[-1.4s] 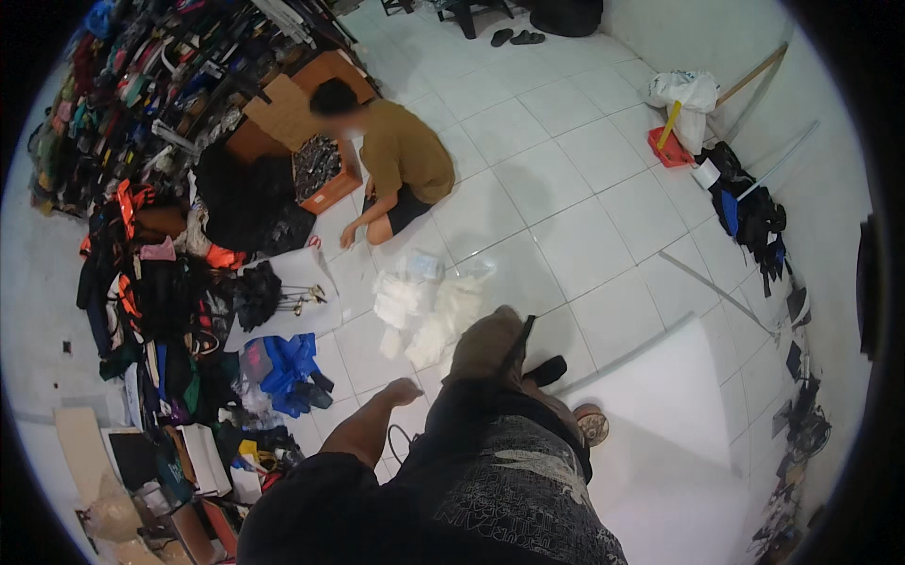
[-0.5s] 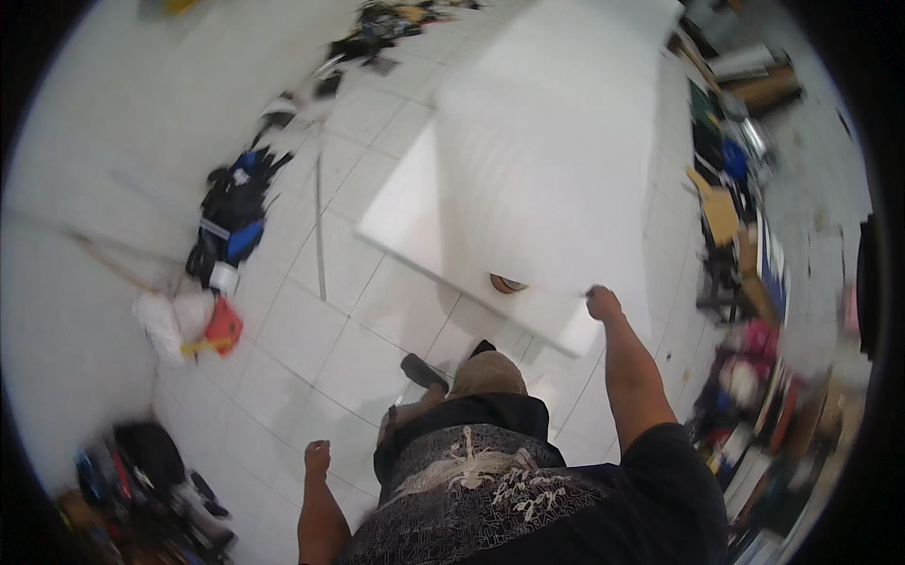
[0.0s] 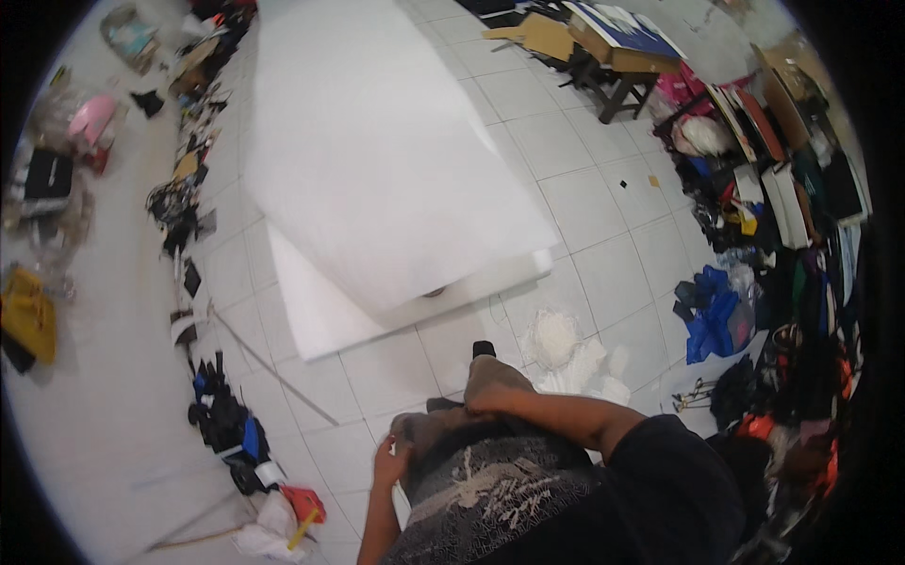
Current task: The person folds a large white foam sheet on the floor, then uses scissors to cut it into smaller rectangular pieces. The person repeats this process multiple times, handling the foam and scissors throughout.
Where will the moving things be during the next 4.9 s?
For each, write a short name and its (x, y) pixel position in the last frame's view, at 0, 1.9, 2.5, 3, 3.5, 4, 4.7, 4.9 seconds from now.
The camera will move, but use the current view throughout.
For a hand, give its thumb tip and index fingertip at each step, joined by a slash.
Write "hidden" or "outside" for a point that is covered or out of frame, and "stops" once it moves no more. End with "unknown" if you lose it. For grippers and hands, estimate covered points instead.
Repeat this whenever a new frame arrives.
white foam sheet: (382, 155) (382, 210) (351, 217) (392, 215) (388, 219) (390, 226) (406, 237) (414, 237)
round red can weight: (434, 292) (434, 292) (434, 292) (434, 292) (425, 284) (442, 302) (452, 325) (452, 323)
left hand: (407, 447)/(399, 437) (354, 321)/(338, 317) (295, 332)/(284, 335) (352, 314)/(352, 317) (356, 314)/(350, 319) stops
right hand: (478, 412)/(478, 404) (500, 259)/(491, 246) (489, 275)/(498, 263) (428, 284)/(436, 274) (419, 264)/(417, 253) (442, 302)/(446, 293) (454, 329)/(459, 321) (451, 331)/(458, 321)

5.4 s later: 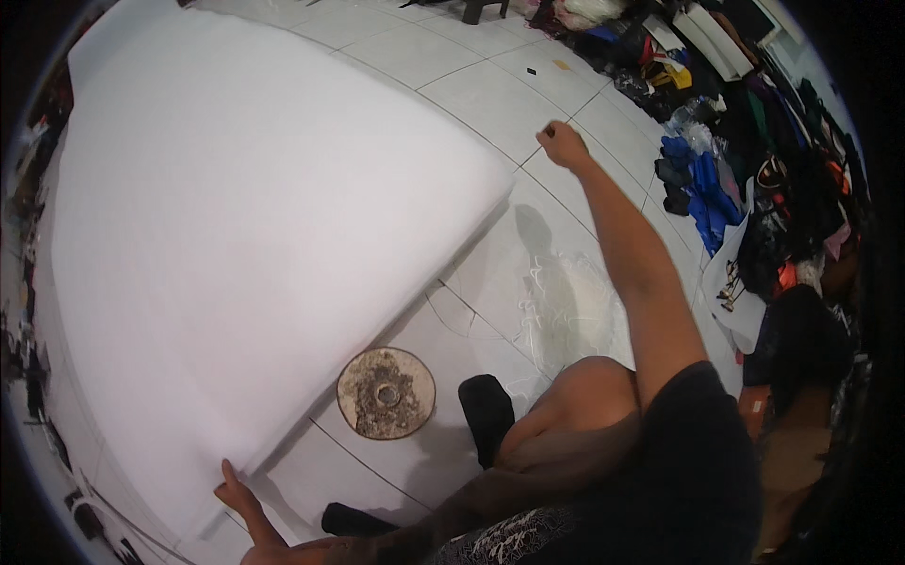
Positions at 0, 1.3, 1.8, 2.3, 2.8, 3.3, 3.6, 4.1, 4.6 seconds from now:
white foam sheet: (254, 240) (251, 296) (138, 155) stops
round red can weight: (386, 393) (386, 393) (382, 394) (382, 418) (257, 308) (251, 313) stops
left hand: (224, 459)/(234, 471) (285, 450)/(241, 411) (289, 444)/(254, 412) (293, 440)/(258, 410) (296, 446)/(262, 416) (287, 456)/(274, 451) outside (174, 464)/(202, 467) (264, 16)/(253, 61)
right hand: (529, 144)/(539, 143) (487, 181)/(503, 167) (408, 412)/(397, 385) (372, 412)/(373, 381) (254, 319)/(262, 295) (290, 388)/(266, 331) (619, 420)/(611, 406) (708, 232)/(701, 256) (621, 73)/(627, 85)

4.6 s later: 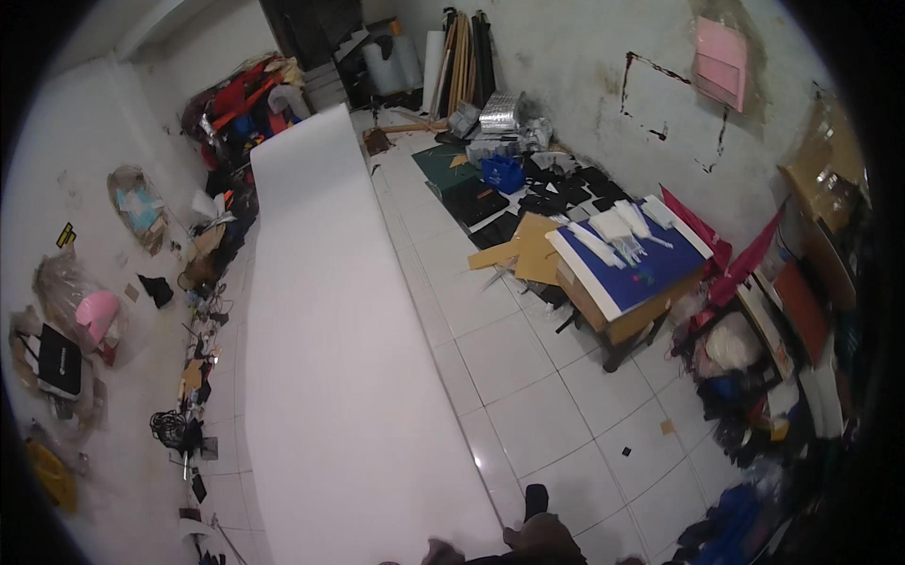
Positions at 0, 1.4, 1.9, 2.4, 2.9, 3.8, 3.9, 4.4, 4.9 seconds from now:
white foam sheet: (346, 395) (346, 395) (346, 395) (346, 395) (346, 395) (329, 177) (336, 178) (340, 202) (331, 222)
left hand: (397, 559)/(394, 560) (374, 284)/(375, 293) (337, 190)/(335, 197) (366, 187)/(366, 195) (351, 147)/(351, 153) (372, 167)/(375, 169) (369, 183)/(376, 188) (361, 192)/(369, 201) (358, 197)/(363, 205)
right hand: (610, 559)/(615, 559) (484, 180)/(491, 184) (463, 199)/(464, 200) (430, 129)/(435, 130) (374, 124)/(380, 124) (344, 132)/(346, 133) (344, 129)/(346, 130) (347, 165)/(349, 163) (359, 177)/(360, 179)

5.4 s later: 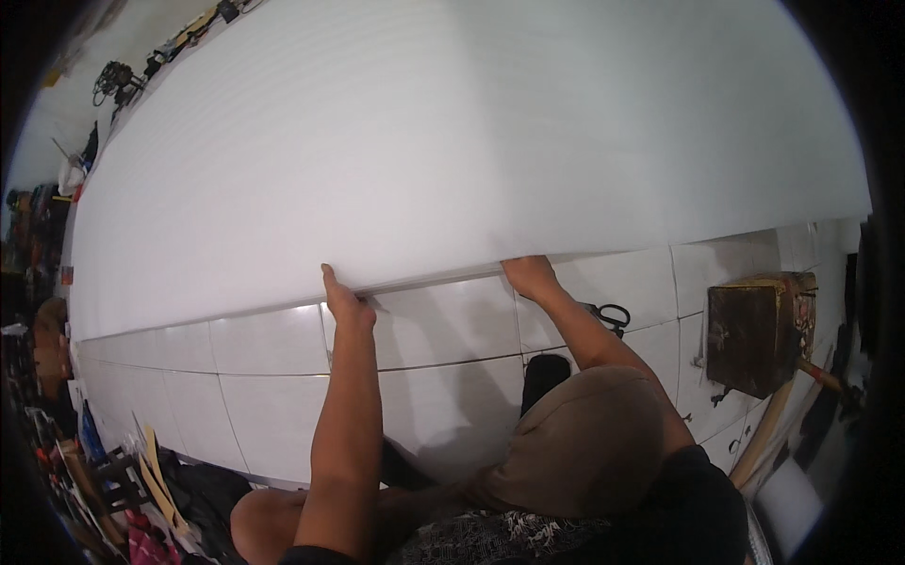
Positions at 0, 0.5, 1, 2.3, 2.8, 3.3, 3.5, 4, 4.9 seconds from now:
white foam sheet: (339, 155) (334, 168) (282, 172) (303, 152) stops
large black scissors: (605, 314) (605, 314) (605, 314) (580, 305) (584, 318) (547, 329) (538, 313) (522, 293) (520, 247)
left hand: (325, 262)/(342, 262) (328, 265)/(347, 263) (343, 261)/(351, 291) (472, 274)/(448, 217) (485, 275)/(473, 218) (481, 276)/(478, 222) (481, 281)/(474, 224) (488, 272)/(472, 225) (483, 270)/(479, 259)
right hand: (504, 254)/(507, 241) (510, 254)/(511, 245) (533, 257)/(534, 249) (592, 327)/(600, 308) (608, 354)/(612, 337) (554, 368)/(550, 373) (532, 349)/(532, 358) (509, 334)/(518, 343) (505, 274)/(513, 299)

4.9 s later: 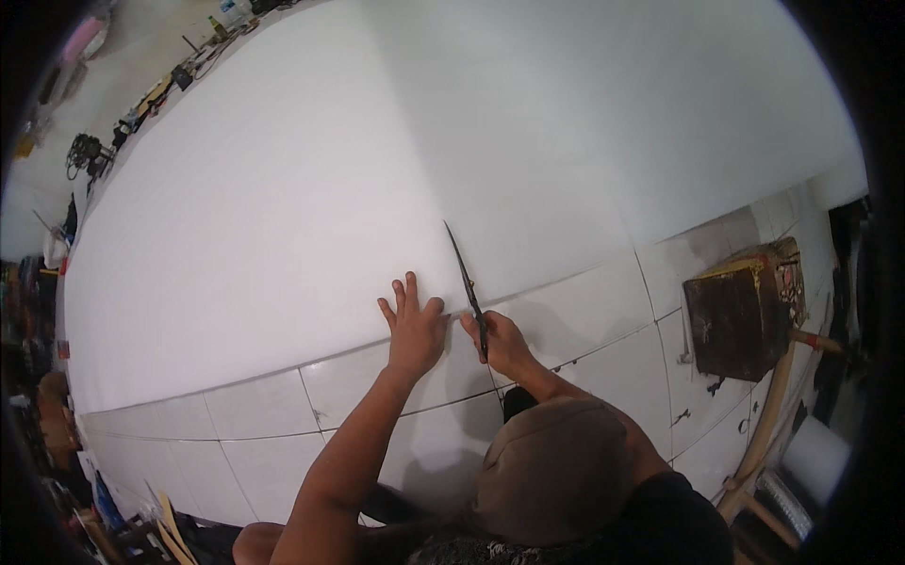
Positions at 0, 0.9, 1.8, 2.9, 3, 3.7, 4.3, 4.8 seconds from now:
large black scissors: (471, 292) (438, 201) (404, 121) (399, 92) (398, 91) (386, 63) (384, 48) (368, 16)
left hand: (443, 317)/(437, 307) (443, 322)/(438, 309) (441, 333)/(437, 323) (406, 184)/(373, 165) (406, 184)/(372, 165) (386, 163)/(359, 154) (365, 86)/(346, 79) (366, 95)/(346, 88)
right hand: (463, 319)/(477, 340) (426, 208)/(446, 240) (390, 118)/(405, 148) (394, 106)/(406, 129) (394, 105)/(405, 129) (381, 81)/(395, 100) (380, 70)/(394, 85) (368, 32)/(378, 50)

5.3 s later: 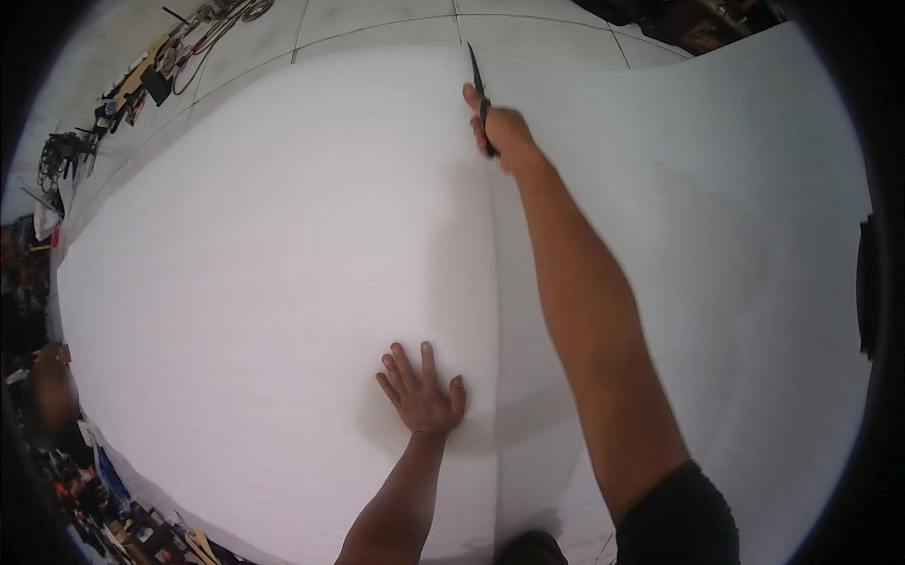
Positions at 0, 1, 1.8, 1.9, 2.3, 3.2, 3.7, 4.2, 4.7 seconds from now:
large black scissors: (482, 102) (585, 554) outside outside outside outside outside hidden hidden
left hand: (464, 376)/(435, 341) (432, 344)/(401, 313) outside outside outside outside unknown
right hand: (486, 89)/(501, 124) outside (567, 559)/(568, 556) (563, 555)/(567, 550) (535, 526)/(537, 515) outside unknown

